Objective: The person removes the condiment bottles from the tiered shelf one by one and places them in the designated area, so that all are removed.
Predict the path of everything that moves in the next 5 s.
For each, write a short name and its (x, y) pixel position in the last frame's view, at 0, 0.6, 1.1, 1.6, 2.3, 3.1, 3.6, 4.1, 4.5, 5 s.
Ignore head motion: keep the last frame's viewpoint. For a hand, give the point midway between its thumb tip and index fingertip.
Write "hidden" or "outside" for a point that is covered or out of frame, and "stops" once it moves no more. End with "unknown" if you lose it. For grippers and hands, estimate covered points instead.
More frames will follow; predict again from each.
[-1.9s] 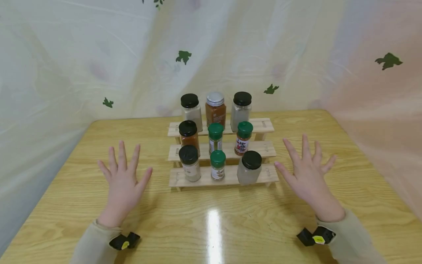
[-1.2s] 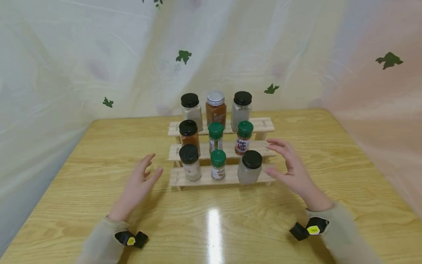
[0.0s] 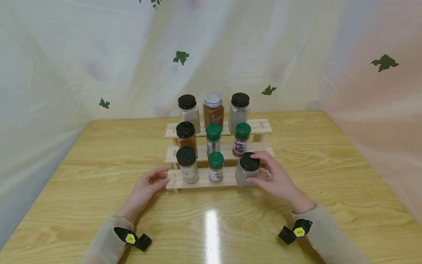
square jar of gray spice with black lid: (248, 169) (248, 168) (253, 168) (267, 164) (293, 153) (285, 141) (283, 137) stops
right hand: (251, 168) (251, 167) (255, 167) (269, 162) (295, 150) (288, 137) (285, 133) (287, 133) (286, 133) (292, 129)

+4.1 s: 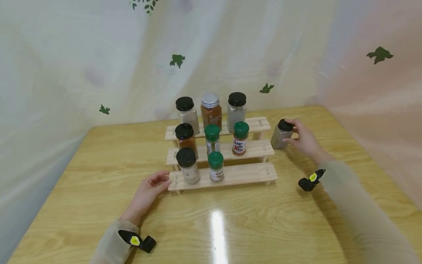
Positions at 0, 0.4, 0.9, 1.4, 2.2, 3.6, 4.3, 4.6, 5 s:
right hand: (286, 130) (285, 130) (291, 126) (293, 129) (270, 150) (217, 170) stops

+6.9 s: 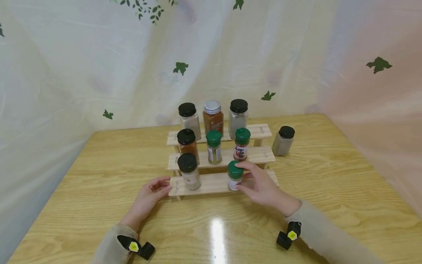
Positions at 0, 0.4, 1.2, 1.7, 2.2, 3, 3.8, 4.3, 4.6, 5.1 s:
small white-labeled spice bottle with green lid: (235, 176) (246, 172) (271, 168) (282, 164) (291, 160) (307, 148) (302, 144) (303, 142) stops
right hand: (237, 175) (249, 173) (273, 167) (285, 162) (294, 158) (311, 143) (305, 141) (305, 139) stops

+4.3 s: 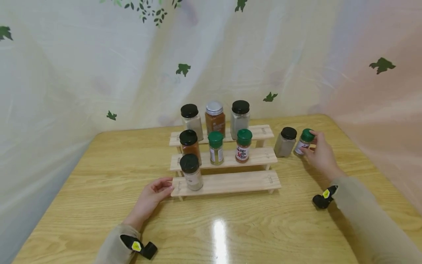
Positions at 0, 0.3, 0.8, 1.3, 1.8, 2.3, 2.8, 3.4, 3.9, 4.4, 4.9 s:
right hand: (307, 140) (308, 140) (309, 139) (308, 138) (291, 146) (264, 157) (230, 168) (202, 171) (195, 170) (192, 171) (191, 172)

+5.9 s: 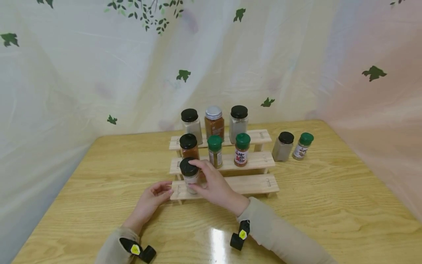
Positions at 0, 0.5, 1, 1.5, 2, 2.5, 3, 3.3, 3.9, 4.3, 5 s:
tall round bottle of pale spice with black lid: (191, 176) (191, 177) (194, 178) (202, 179) (213, 181) (234, 181) (255, 177) (270, 175) (296, 171) (305, 170) (324, 159)
right hand: (190, 174) (191, 174) (194, 176) (201, 177) (212, 181) (235, 181) (257, 176) (272, 174) (299, 171) (308, 167) (330, 153)

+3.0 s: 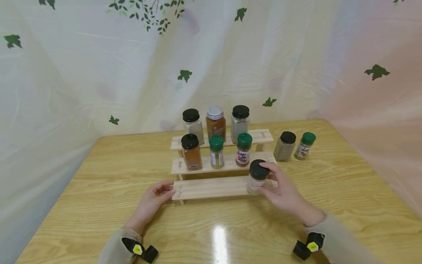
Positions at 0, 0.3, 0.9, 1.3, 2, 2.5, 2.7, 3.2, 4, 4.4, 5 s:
tall round bottle of pale spice with black lid: (257, 177) (272, 175) (299, 171) (308, 169) (326, 158) (334, 148) (332, 147) (328, 146) (325, 143) stops
right hand: (259, 176) (274, 174) (301, 170) (310, 167) (332, 152) (339, 142) (338, 142) (332, 141) (328, 139) stops

